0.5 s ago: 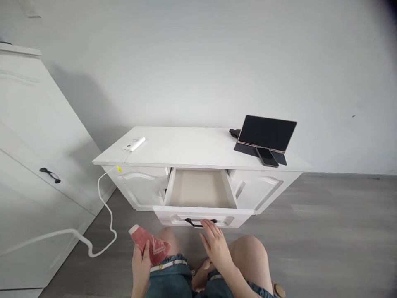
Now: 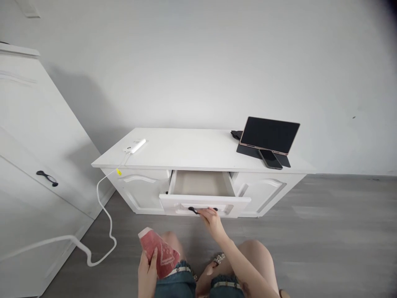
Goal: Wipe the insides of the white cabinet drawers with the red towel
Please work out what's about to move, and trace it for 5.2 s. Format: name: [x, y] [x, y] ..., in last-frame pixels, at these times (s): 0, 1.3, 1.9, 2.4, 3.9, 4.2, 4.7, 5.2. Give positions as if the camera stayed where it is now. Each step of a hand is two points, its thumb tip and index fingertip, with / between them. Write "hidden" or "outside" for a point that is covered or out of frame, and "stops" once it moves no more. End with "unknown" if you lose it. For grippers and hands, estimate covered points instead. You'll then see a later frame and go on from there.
red patterned towel: [159, 252] [166, 261] [177, 262] [201, 262] [183, 268] [193, 274] [192, 231] [178, 209]
white drawer with black handle: [203, 204] [201, 180] stops
white drawer with black handle: hidden [199, 198] [199, 198] [199, 198] [200, 200] [201, 206] [201, 217] [201, 230]
left hand: [156, 248]/[156, 249] [164, 257]/[162, 256] [175, 255]/[172, 254] [191, 250]/[187, 249] [179, 261]/[175, 261] [188, 262]/[182, 257] [189, 224]/[187, 223] [178, 203]/[177, 205]
right hand: [203, 214]/[196, 212] [201, 185]/[196, 182] [238, 226]/[235, 221] [212, 249]/[202, 249] [199, 209]/[201, 205] [201, 219]/[202, 215] unknown

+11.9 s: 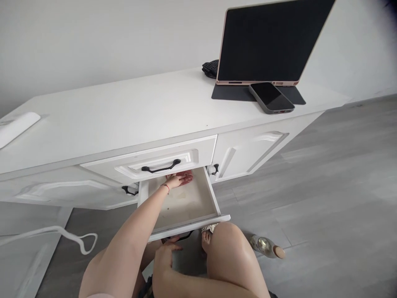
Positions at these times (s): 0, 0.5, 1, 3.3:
red patterned towel: [181, 177] [177, 181] [179, 209] hidden
white drawer with black handle: [180, 227] [180, 227] [180, 227] [175, 199]
left hand: [186, 178]/[186, 175] [180, 193]/[184, 183] [180, 216]/[181, 217] unknown

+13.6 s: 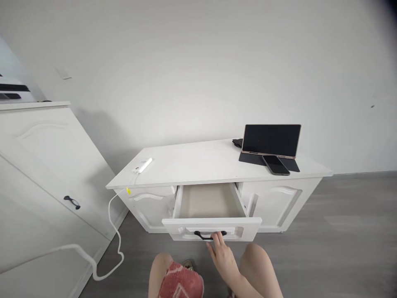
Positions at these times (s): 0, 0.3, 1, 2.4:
white drawer with black handle: [210, 226] [211, 231] [212, 235] [212, 235]
right hand: [210, 242]/[210, 239] [213, 252]/[210, 247] [215, 257]/[211, 250] unknown

